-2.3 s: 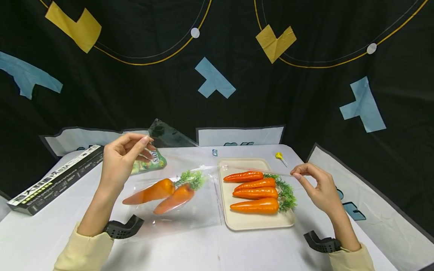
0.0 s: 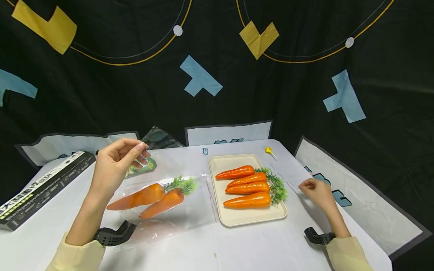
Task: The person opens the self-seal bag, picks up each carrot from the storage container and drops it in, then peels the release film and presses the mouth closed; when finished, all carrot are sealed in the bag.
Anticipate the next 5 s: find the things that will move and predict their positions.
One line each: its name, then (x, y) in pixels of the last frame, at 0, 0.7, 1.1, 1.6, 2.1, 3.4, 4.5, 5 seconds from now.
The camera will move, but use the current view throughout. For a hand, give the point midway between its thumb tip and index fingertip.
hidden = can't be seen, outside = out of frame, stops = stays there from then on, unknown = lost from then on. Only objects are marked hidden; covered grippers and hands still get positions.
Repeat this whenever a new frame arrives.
clear self-seal bag with two carrots: (157, 188) (158, 187) (165, 184) (174, 174) (183, 169) (179, 179) (178, 187) (179, 190)
left hand: (141, 146) (144, 144) (149, 140) (158, 132) (164, 125) (137, 148) (140, 154) (139, 155)
right hand: (294, 185) (294, 187) (283, 175) (243, 166) (218, 151) (215, 156) (213, 155) (214, 159)

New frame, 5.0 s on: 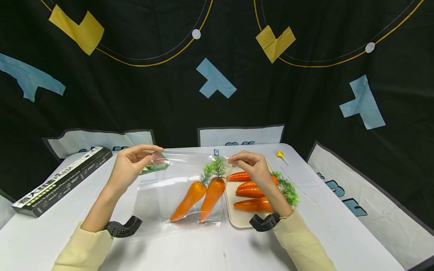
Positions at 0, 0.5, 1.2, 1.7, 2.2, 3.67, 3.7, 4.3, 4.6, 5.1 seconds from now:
clear self-seal bag with two carrots: (193, 188) (193, 188) (192, 188) (190, 189) (149, 189) (81, 201) (82, 201) (80, 203) (77, 204) (77, 204)
left hand: (155, 152) (155, 151) (159, 157) (154, 157) (111, 150) (72, 156) (73, 156) (77, 152) (103, 154) (166, 178)
right hand: (227, 160) (228, 157) (224, 161) (223, 159) (187, 156) (129, 175) (129, 175) (146, 178) (168, 182) (201, 184)

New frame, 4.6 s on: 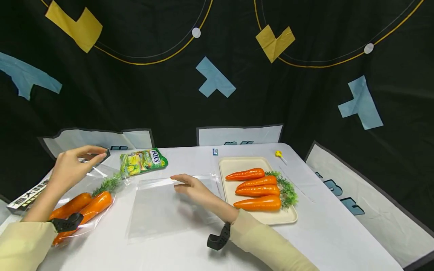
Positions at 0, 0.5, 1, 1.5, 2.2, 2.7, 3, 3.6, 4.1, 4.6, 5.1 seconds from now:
left hand: (101, 154) (165, 178) (197, 199) (195, 206) (193, 200) (195, 193) (194, 188) (194, 184) (192, 178) (193, 182) (194, 184)
right hand: (168, 182) (201, 183) (216, 183) (214, 190) (211, 191) (211, 191) (212, 189) (212, 190) (217, 189) (222, 181) (242, 171)

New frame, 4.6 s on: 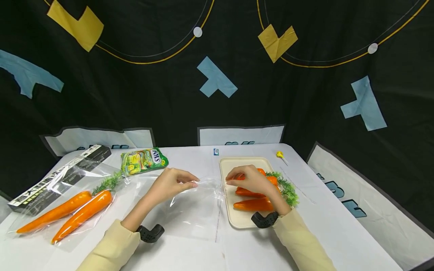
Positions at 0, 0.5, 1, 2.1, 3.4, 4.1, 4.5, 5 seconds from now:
orange carrot with green leaves: (255, 173) (255, 173) (249, 174) (248, 160) (212, 190) (205, 195) stops
right hand: (222, 182) (242, 172) (252, 170) (253, 160) (217, 188) (212, 194) (218, 193) (227, 197)

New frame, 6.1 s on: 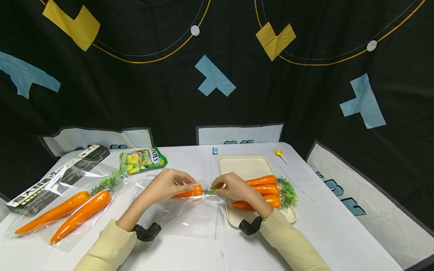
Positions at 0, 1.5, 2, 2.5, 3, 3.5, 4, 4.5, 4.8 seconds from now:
orange carrot with green leaves: (261, 181) (260, 181) (259, 178) (258, 169) (247, 170) (230, 182) (216, 193) (205, 201) (204, 204)
right hand: (208, 190) (266, 176) (265, 176) (263, 168) (254, 168) (237, 178) (223, 190) (214, 198) (216, 198)

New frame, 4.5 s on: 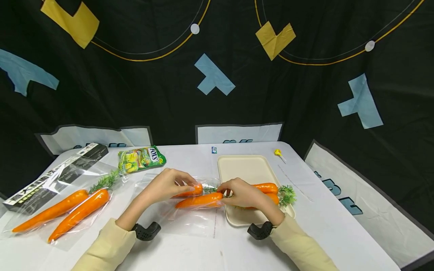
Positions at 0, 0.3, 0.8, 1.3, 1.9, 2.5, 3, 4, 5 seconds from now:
orange carrot with green leaves: (187, 191) (187, 191) (187, 191) (187, 191) (187, 191) (187, 191) (187, 191) (187, 191) (183, 200)
orange carrot with green leaves: (204, 200) (203, 202) (203, 203) (201, 202) (190, 199) (184, 200) (184, 201) (184, 201) (182, 214)
left hand: (190, 188) (190, 188) (190, 188) (190, 188) (192, 188) (191, 188) (192, 188) (201, 178) (195, 172)
right hand: (213, 197) (215, 197) (223, 203) (222, 199) (212, 195) (208, 195) (220, 213) (220, 233) (225, 207)

